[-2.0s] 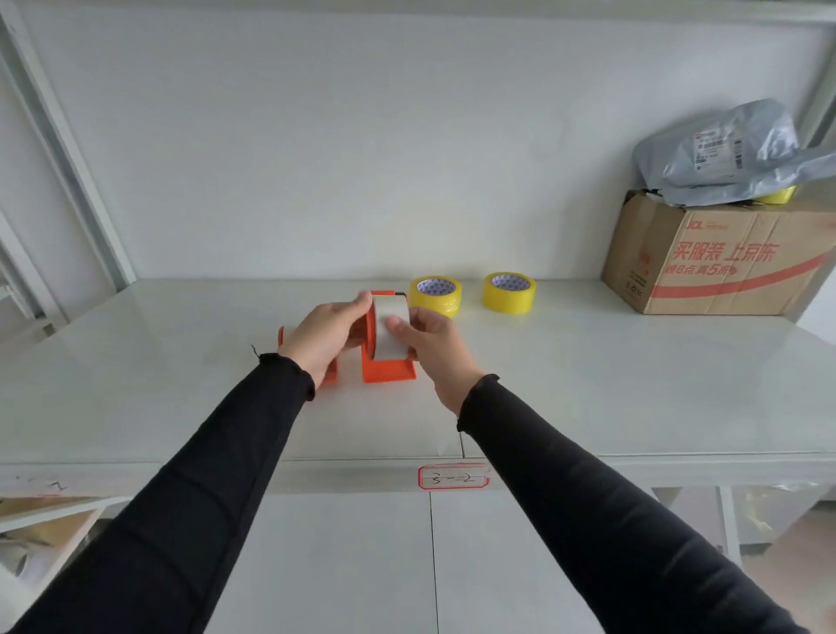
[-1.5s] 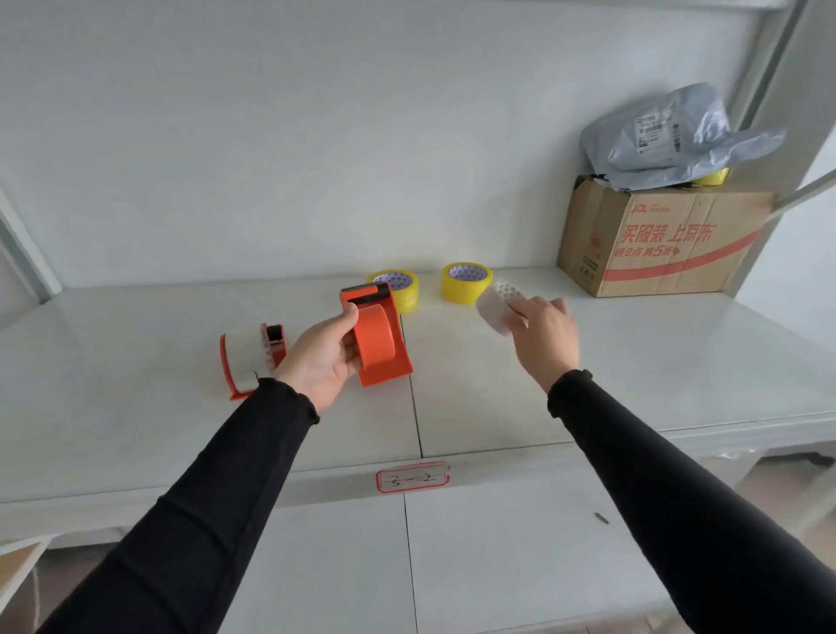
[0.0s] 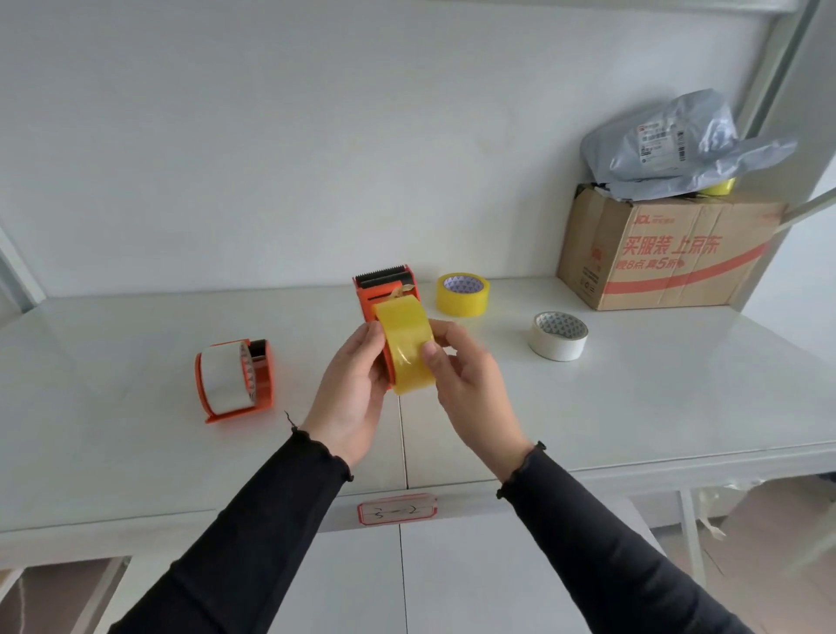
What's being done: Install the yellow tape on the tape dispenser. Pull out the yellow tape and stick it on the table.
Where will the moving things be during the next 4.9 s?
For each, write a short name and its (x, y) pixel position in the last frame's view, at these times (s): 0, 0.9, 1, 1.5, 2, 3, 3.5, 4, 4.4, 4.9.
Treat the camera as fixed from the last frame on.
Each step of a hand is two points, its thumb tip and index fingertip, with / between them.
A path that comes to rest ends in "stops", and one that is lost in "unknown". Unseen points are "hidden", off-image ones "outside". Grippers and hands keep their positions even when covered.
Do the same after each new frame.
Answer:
orange tape dispenser: (389, 314) (446, 329) (449, 334) (478, 370) (404, 286) (396, 345) (388, 353) (449, 370) (456, 355) (456, 355)
white tape roll: (229, 376) (229, 376) (229, 376) (229, 376) (229, 376) (229, 376) (229, 376) (229, 376) (229, 376) (249, 371)
yellow tape roll: (406, 344) (449, 382) (449, 387) (448, 413) (388, 329) (421, 355) (418, 361) (476, 376) (485, 366) (485, 366)
left hand: (377, 323)/(408, 320) (459, 382)/(454, 361) (461, 390)/(459, 368) (479, 393)/(479, 413) (371, 300)/(391, 315) (354, 399)/(350, 373) (354, 392)/(354, 369) (363, 400)/(362, 377) (235, 321)/(240, 310) (220, 346)/(244, 351)
right hand: (428, 343)/(416, 334) (477, 282)/(472, 294) (471, 275)/(466, 288) (499, 244)/(495, 256) (430, 342)/(406, 334) (341, 297)/(354, 300) (364, 360)/(383, 348) (423, 374)/(418, 358) (292, 329)/(300, 314) (254, 368)/(269, 372)

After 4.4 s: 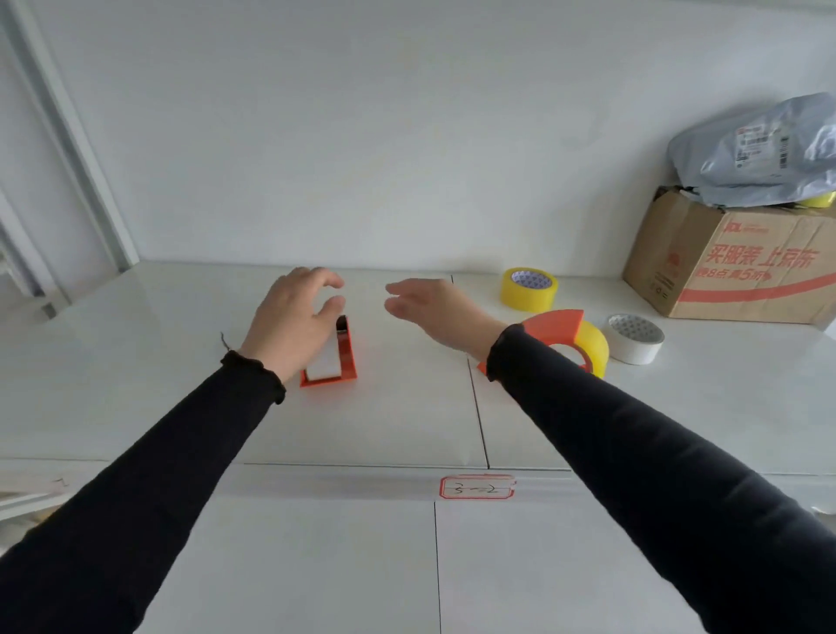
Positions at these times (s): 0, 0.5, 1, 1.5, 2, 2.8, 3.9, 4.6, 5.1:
orange tape dispenser: (332, 356) (340, 350) (429, 266) (467, 288) (462, 282) (456, 257) (507, 269) (540, 309) (525, 289)
white tape roll: (324, 357) (347, 341) (622, 282) (670, 386) (683, 382) stops
yellow tape roll: (529, 289) (529, 289) (529, 289) (529, 289) (534, 290) (509, 257) (506, 320) (512, 347) (486, 328)
left hand: (339, 294)/(341, 284) (320, 316)/(337, 323) (423, 275)/(437, 268) (463, 295)/(472, 287) (457, 281)/(470, 277) (451, 259)/(468, 253) (523, 315)/(511, 294) (554, 327)/(528, 331) (517, 293)/(512, 326)
right hand: (389, 306)/(391, 293) (349, 340)/(362, 345) (641, 303)/(634, 292) (682, 400)/(675, 382) (558, 285)/(544, 278) (537, 258)/(537, 265) (534, 239)/(545, 272) (529, 188)/(542, 207) (516, 221)/(512, 228)

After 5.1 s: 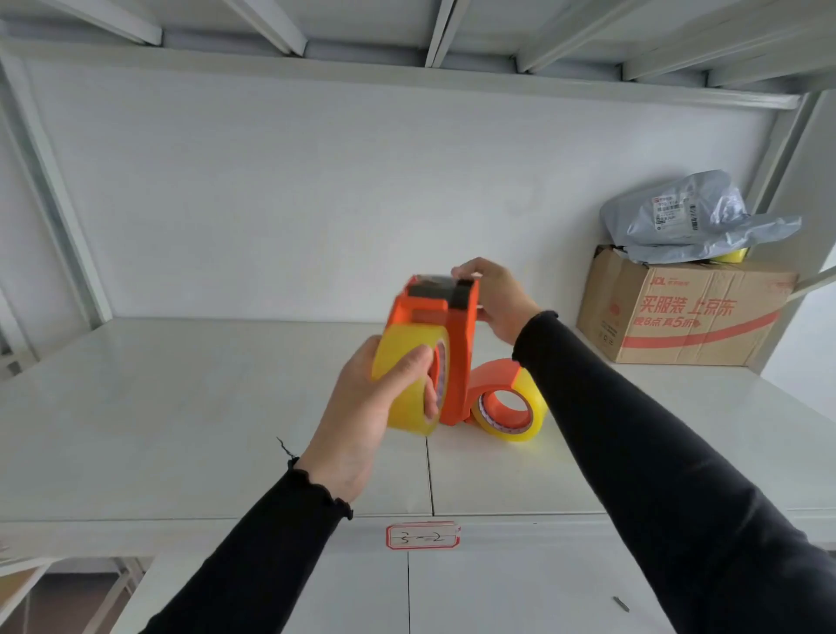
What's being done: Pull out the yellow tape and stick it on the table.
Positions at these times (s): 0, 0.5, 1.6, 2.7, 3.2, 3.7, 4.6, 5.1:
orange tape dispenser: (440, 342) (386, 308) (343, 415) (343, 415) (343, 415) (343, 429) (429, 445) (458, 462)
yellow tape roll: (410, 378) (373, 345) (372, 428) (372, 428) (372, 428) (374, 438) (461, 454) (495, 477)
left hand: (430, 346)/(432, 376) (339, 312)/(365, 324) (242, 419)/(265, 404) (244, 415)/(266, 403) (242, 412)/(262, 410) (277, 416)/(291, 402) (315, 421)/(324, 407) (327, 427)/(334, 412)
right hand: (455, 280)/(453, 287) (434, 320)/(385, 327) (302, 410)/(333, 385) (345, 386)/(350, 386) (288, 388)/(283, 380) (316, 429)/(327, 410) (396, 444)/(399, 420) (428, 465)/(427, 442)

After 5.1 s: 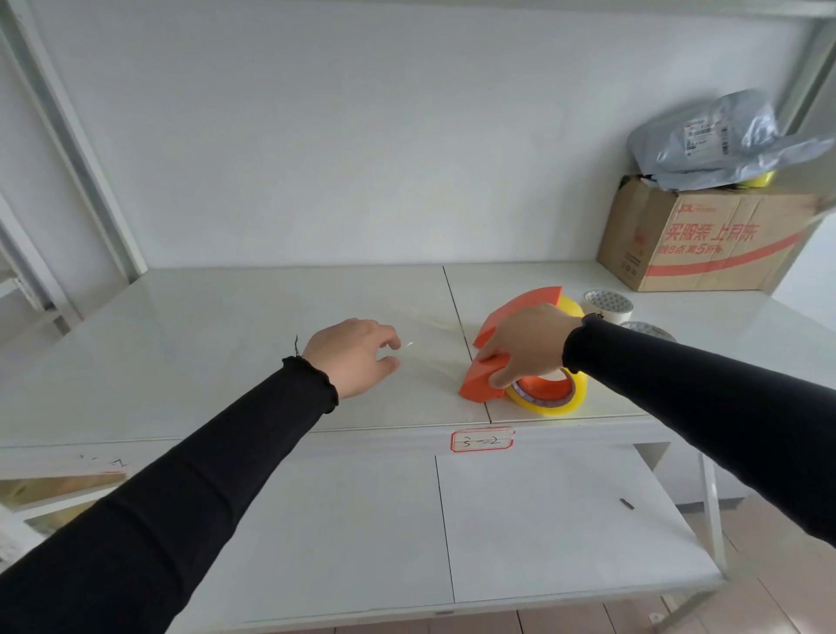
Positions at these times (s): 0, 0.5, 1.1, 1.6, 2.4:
orange tape dispenser: (513, 376) (544, 389) (591, 393) (559, 380) (624, 392)
yellow tape roll: (547, 387) (579, 396) (627, 397) (594, 389) (663, 402)
left hand: (397, 350)/(398, 339) (431, 352)/(431, 342) (456, 347)/(457, 338) (472, 340)/(475, 337) (475, 356)/(483, 352)
right hand: (486, 380)/(479, 363) (509, 398)/(498, 380) (552, 406)/(536, 386) (524, 385)/(507, 360) (590, 406)/(567, 385)

